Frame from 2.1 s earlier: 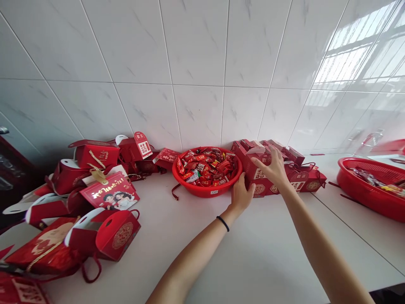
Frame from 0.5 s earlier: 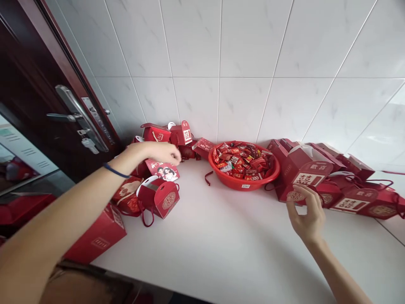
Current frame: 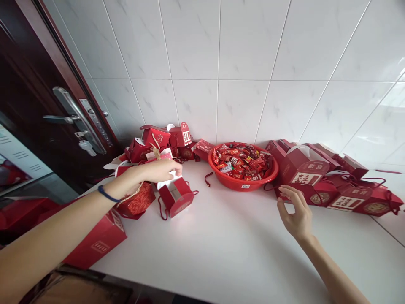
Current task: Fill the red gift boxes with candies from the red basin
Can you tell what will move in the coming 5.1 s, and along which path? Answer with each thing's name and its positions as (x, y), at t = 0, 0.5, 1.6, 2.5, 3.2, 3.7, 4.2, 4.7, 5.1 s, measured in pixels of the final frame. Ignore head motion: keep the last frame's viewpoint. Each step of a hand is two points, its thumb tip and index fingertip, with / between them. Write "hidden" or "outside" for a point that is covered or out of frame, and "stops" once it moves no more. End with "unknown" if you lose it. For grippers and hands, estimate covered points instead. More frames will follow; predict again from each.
red gift box with round gold emblem and cord: (175, 196) (241, 209) (237, 209) stops
handful of red wrapped candies: hidden hidden hidden hidden (256, 158) (248, 162) (247, 161) (249, 154) (262, 155)
left hand: (174, 176)/(177, 180) (235, 185)/(243, 194) (228, 211)/(236, 184) (232, 161)/(227, 147) (241, 151)/(242, 147) (239, 167)/(250, 154) (240, 157)/(241, 157) (240, 152)/(239, 152) (233, 149)/(234, 151)
right hand: (281, 197)/(278, 189) (255, 195)/(247, 191) (254, 195)/(264, 207) (255, 154)/(258, 162) (251, 154)/(253, 157) (248, 155)/(251, 158) (249, 159)/(250, 163) (248, 153)/(249, 155) (264, 148)/(264, 151)

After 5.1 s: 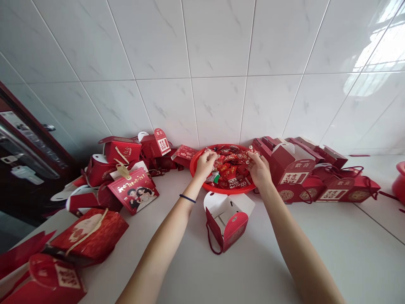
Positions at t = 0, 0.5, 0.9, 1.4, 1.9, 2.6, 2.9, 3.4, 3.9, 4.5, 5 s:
handful of red wrapped candies: (247, 159) (240, 158) (243, 157) (248, 158) (245, 158) (255, 156) (254, 156) (253, 155) (251, 158) (236, 169) (230, 187)
left hand: (216, 155)/(218, 156) (224, 162)/(222, 154) (223, 164)/(226, 158) (222, 157)/(223, 156) (232, 153)/(232, 154) (231, 169)/(237, 167) (236, 165)/(241, 161) (225, 152)/(225, 157) (227, 148)/(230, 152) (224, 180)/(227, 172) (217, 212)/(223, 203)
right hand: (248, 152)/(248, 154) (239, 155)/(235, 154) (242, 155)/(242, 153) (249, 151)/(247, 152) (244, 152)/(244, 151) (259, 151)/(261, 152) (259, 151)/(260, 151) (257, 151)/(258, 151) (253, 151)/(253, 151) (236, 165)/(235, 164) (226, 185)/(234, 189)

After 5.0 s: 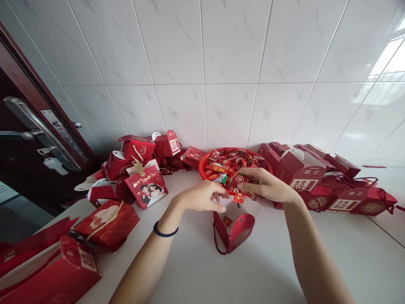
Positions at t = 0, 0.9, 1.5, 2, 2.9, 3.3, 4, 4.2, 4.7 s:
handful of red wrapped candies: (240, 187) (243, 178) (246, 174) (239, 174) (245, 177) (242, 201) (231, 222) (231, 222) (230, 229)
left hand: (225, 210)/(231, 203) (239, 182)/(238, 181) (233, 193)/(237, 188) (237, 182)/(231, 190) (238, 211)/(230, 207) (240, 243)/(233, 213) (232, 226)/(222, 219) (229, 232)/(226, 215) (222, 248)/(227, 219)
right hand: (237, 185)/(244, 189) (240, 175)/(246, 181) (245, 167)/(243, 170) (241, 164)/(241, 164) (247, 172)/(246, 172) (243, 192)/(235, 194) (250, 193)/(254, 196) (245, 211)/(260, 213) (253, 241)/(246, 201)

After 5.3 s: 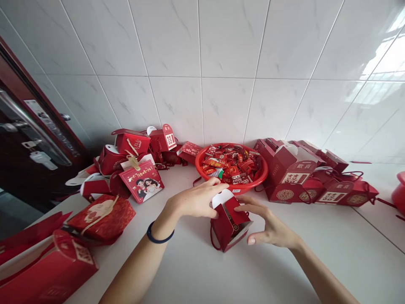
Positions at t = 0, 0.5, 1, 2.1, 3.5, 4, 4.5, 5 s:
red gift box with round gold emblem and cord: (230, 222) (231, 224) (232, 218) (230, 217) (250, 217) (294, 220) (338, 171) (320, 167)
left hand: (216, 216)/(232, 193) (223, 218)/(232, 186) (232, 211)/(232, 204) (224, 208)/(223, 195) (249, 216)/(246, 204) (258, 236)/(256, 210) (248, 242)/(250, 242) (247, 243)/(250, 244)
right hand: (247, 245)/(233, 211) (240, 217)/(235, 208) (239, 204)/(237, 195) (238, 215)/(233, 211) (250, 198)/(257, 207) (316, 193)/(318, 198) (366, 144)/(376, 151) (322, 147)/(326, 150)

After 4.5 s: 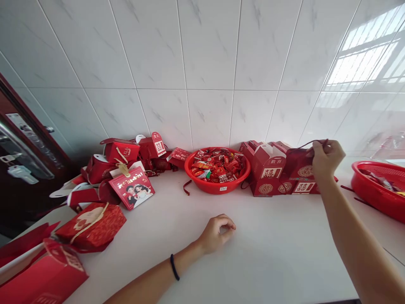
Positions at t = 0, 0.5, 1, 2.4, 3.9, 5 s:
red gift box with round gold emblem and cord: (300, 163) (290, 162) stops
red gift box with arched flap and white label: (153, 148) (153, 148) (153, 148) (153, 148) (162, 140) (234, 224)
left hand: (234, 233)/(236, 233) (234, 233)/(236, 234) (233, 233)/(236, 235) (233, 234)/(236, 236) (163, 130)/(160, 133) (229, 242)/(226, 242)
right hand: (316, 140)/(322, 145) (289, 145)/(292, 147) (286, 148)/(289, 151) (257, 189)/(262, 199) (233, 221)/(235, 226) (229, 204)/(226, 189)

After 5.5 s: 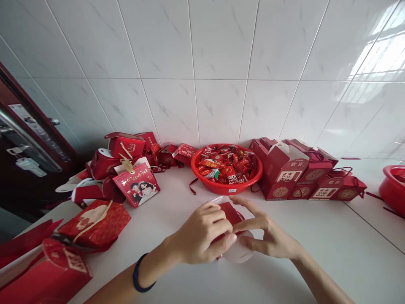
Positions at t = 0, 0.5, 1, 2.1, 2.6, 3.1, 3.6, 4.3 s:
red gift box with arched flap and white label: (232, 228) (227, 223) (226, 217) stops
small bunch of red wrapped candies: hidden hidden hidden (236, 167) (243, 161) (243, 161) (241, 159) (245, 156)
left hand: (233, 235)/(230, 241) (208, 240)/(223, 202) (211, 224)/(218, 191) (226, 184)/(227, 171) (226, 166)/(226, 160) (218, 162)/(222, 154) (223, 170)/(230, 165) (228, 174)/(230, 168)
right hand: (240, 240)/(228, 235) (238, 238)/(239, 208) (237, 228)/(238, 211) (236, 172)/(236, 167) (240, 163)/(243, 156) (242, 158)/(243, 157) (243, 155)/(243, 154) (247, 157)/(248, 155)

